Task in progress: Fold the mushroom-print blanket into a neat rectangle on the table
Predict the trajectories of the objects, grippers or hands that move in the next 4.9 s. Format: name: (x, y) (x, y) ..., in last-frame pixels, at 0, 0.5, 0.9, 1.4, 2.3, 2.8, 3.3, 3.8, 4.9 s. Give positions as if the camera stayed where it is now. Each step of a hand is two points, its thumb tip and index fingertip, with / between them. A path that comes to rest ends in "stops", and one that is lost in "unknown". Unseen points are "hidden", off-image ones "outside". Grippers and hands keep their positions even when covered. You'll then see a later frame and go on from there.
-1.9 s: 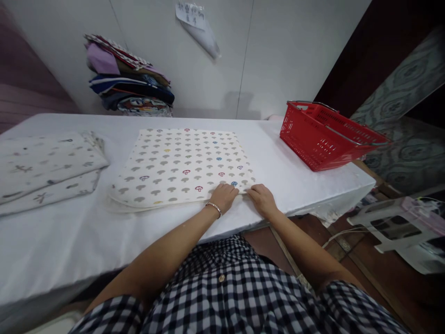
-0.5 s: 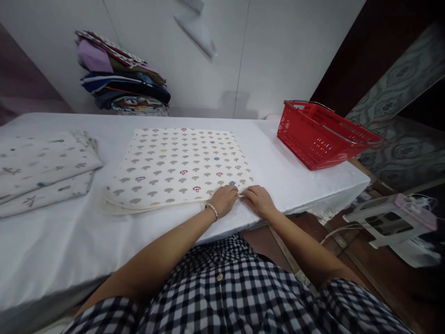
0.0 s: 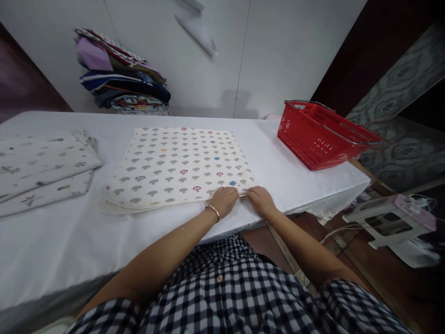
right hand: (248, 196)/(245, 196) (248, 196)/(246, 196) (252, 200)/(249, 198) (251, 198)/(247, 198) (257, 196)/(257, 195) (254, 197)/(252, 192) (254, 197)/(251, 192) (254, 196)/(251, 195) (246, 169)/(249, 165)

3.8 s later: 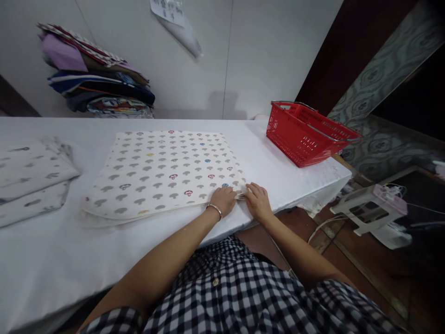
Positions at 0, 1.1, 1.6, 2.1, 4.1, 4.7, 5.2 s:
mushroom-print blanket: (171, 167) (173, 167) (172, 173) (177, 166) (189, 167) (187, 168) (174, 157)
left hand: (235, 200)/(234, 198) (235, 199)/(235, 199) (233, 207)/(233, 205) (239, 184)/(239, 184) (124, 139)/(119, 146) (117, 128)/(104, 129) (116, 163)/(94, 156)
right hand: (247, 197)/(244, 196) (238, 170)/(240, 166) (219, 140)/(222, 144) (216, 126)/(217, 123) unknown

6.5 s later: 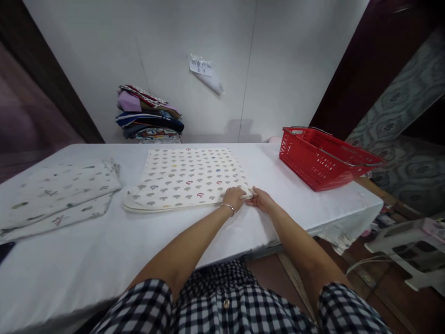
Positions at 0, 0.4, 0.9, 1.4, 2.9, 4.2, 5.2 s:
left hand: (244, 199)/(245, 196) (245, 194)/(245, 197) (243, 194)/(246, 195) (248, 194)/(249, 195) (249, 195)/(247, 195) (218, 202)/(223, 197) (235, 199)/(236, 203)
right hand: (252, 187)/(248, 191) (249, 196)/(251, 189) (250, 196)/(247, 195) stops

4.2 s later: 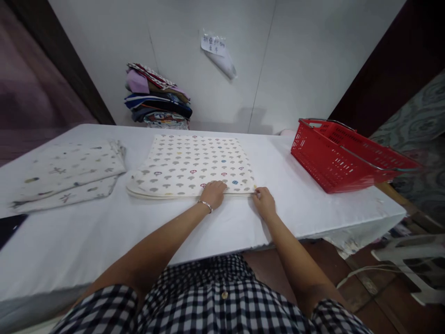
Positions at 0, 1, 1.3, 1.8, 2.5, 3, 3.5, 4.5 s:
left hand: (220, 194)/(226, 190) (239, 193)/(240, 197) (237, 193)/(239, 197) (238, 194)/(239, 197) (238, 196)/(240, 197) (229, 194)/(229, 196) (233, 194)/(234, 198) (239, 197)/(239, 195)

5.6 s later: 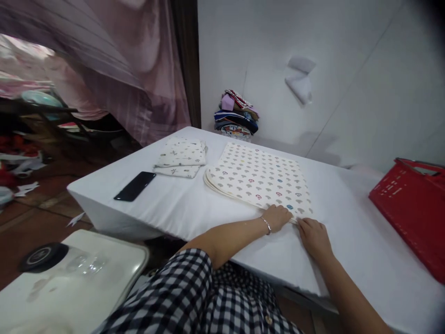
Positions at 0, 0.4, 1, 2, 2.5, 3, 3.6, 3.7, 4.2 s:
mushroom-print blanket: (263, 175) (261, 177) (258, 179) (258, 178) (255, 173) (257, 178) (252, 176) stops
left hand: (282, 219)/(287, 218) (243, 199)/(248, 198) (206, 187)/(209, 186) (201, 182)/(200, 179) stops
right hand: (299, 225)/(297, 222) (301, 225)/(297, 221) (300, 230)/(297, 224) (307, 231)/(294, 224) (282, 211)/(279, 206) (212, 183)/(214, 176) (204, 183)/(204, 187) stops

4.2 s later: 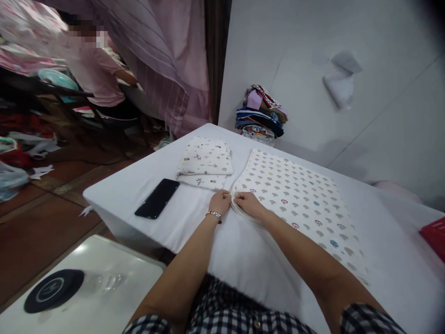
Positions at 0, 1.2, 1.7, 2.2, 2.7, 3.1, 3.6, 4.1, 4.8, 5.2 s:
right hand: (236, 200)/(236, 204) (236, 199)/(235, 201) (236, 199)/(238, 201) (236, 198)/(238, 201) (242, 192)/(243, 195) (241, 194)/(242, 197) (237, 195)/(236, 200) (234, 202)/(234, 202) (240, 197)/(236, 196) (237, 200)/(234, 198)

